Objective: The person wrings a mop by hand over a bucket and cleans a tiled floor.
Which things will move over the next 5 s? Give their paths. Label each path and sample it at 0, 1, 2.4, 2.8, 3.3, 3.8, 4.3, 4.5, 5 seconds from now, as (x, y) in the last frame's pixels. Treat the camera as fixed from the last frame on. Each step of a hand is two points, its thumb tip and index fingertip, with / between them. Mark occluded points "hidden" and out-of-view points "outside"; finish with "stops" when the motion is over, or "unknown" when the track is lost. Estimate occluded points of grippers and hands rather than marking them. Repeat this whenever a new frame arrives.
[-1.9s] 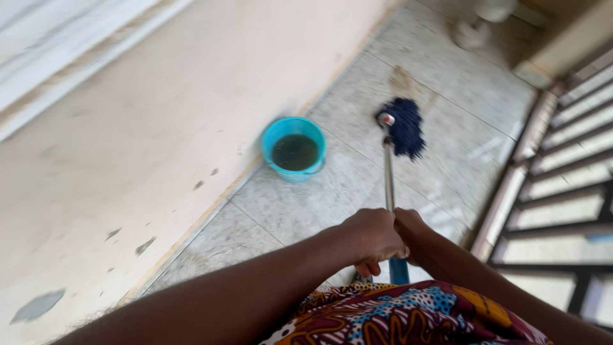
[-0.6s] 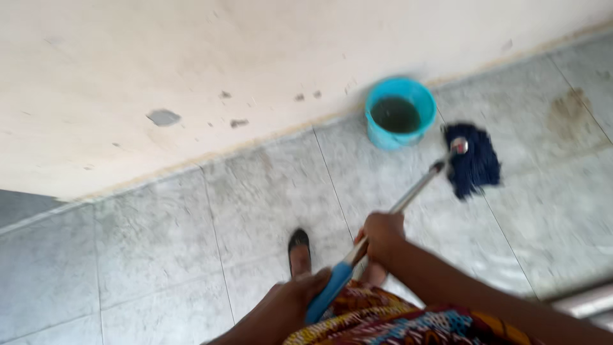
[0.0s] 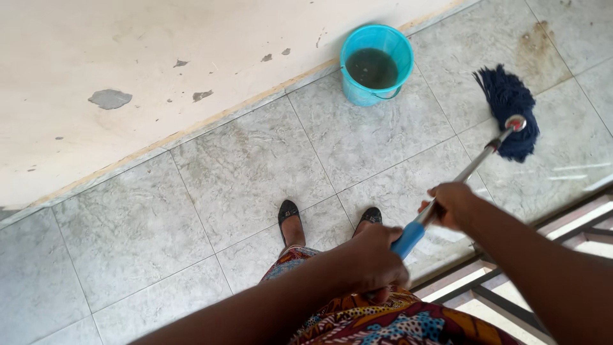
navy string mop with metal handle and blue grip: (492, 147) (590, 197) (429, 186) (419, 105) (415, 76) (442, 143) (397, 247) (329, 257) (409, 204)
left hand: (399, 285)/(398, 236) (496, 287)/(487, 254) (263, 257)/(283, 231) (303, 212)/(315, 179) (349, 235)/(341, 209) (332, 295)/(332, 249) outside/(263, 317) outside/(158, 322) (241, 327)/(272, 272)
right hand: (429, 189)/(427, 194) (507, 217)/(497, 223) (374, 192)/(369, 195) (359, 136)/(359, 138) (374, 153)/(378, 149) (388, 186)/(389, 188) (359, 250)/(355, 254) (288, 251)/(290, 257) (360, 211)/(364, 214)

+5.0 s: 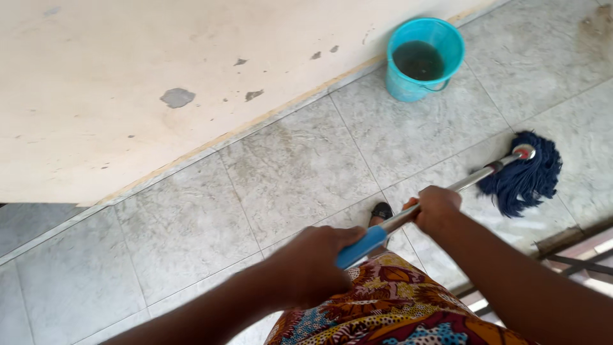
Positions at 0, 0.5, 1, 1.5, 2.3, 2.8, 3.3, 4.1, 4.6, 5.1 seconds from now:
navy string mop with metal handle and blue grip: (494, 167) (565, 154) (388, 252) (303, 276) (505, 237) (428, 259) (526, 219) (202, 307) (243, 218) (390, 79)
left hand: (346, 281)/(362, 234) (473, 262)/(460, 221) outside/(229, 308) outside/(124, 329) outside/(384, 316) outside (432, 344)/(416, 291) outside/(24, 330) (1, 255)/(64, 215) (289, 168)/(296, 146)
right hand: (425, 190)/(428, 194) (491, 186)/(489, 193) (349, 243)/(344, 251) (277, 248)/(277, 256) (428, 242)/(421, 242) (336, 273)/(344, 277) (457, 237)/(455, 239) (194, 268)/(198, 268) (218, 189)/(222, 193) (344, 127)/(347, 127)

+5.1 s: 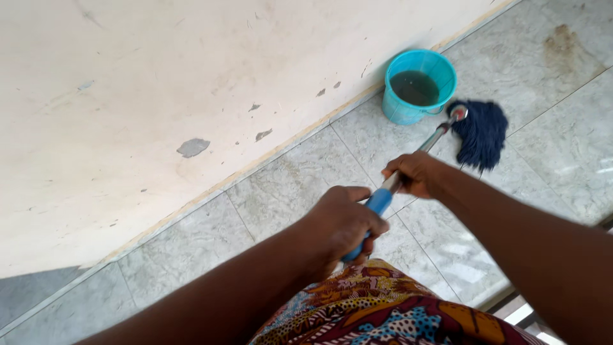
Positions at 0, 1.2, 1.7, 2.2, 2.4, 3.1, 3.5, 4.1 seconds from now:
navy string mop with metal handle and blue grip: (443, 128) outside (282, 321) (417, 321) outside outside outside (346, 342)
left hand: (383, 231)/(368, 202) outside outside outside outside outside outside outside
right hand: (382, 169)/(385, 169) outside (262, 312)/(267, 312) (371, 301)/(368, 306) (374, 327)/(371, 331) outside (180, 341)/(184, 342) (334, 327)/(331, 329)

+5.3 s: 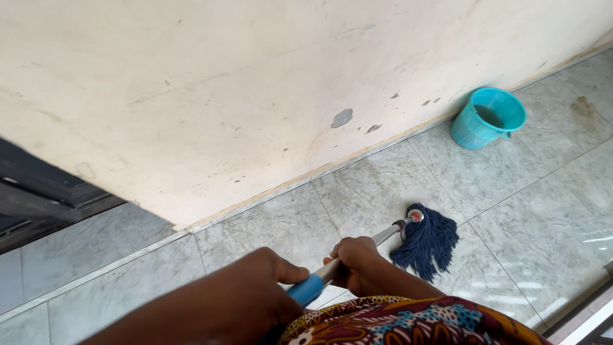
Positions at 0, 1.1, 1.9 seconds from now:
navy string mop with metal handle and blue grip: (397, 226) (445, 265) (470, 265)
left hand: (297, 316)/(302, 296) (356, 323)/(352, 327) (370, 318)/(373, 306)
right hand: (336, 252)/(339, 253) (383, 276)/(379, 281) (397, 267)/(394, 275)

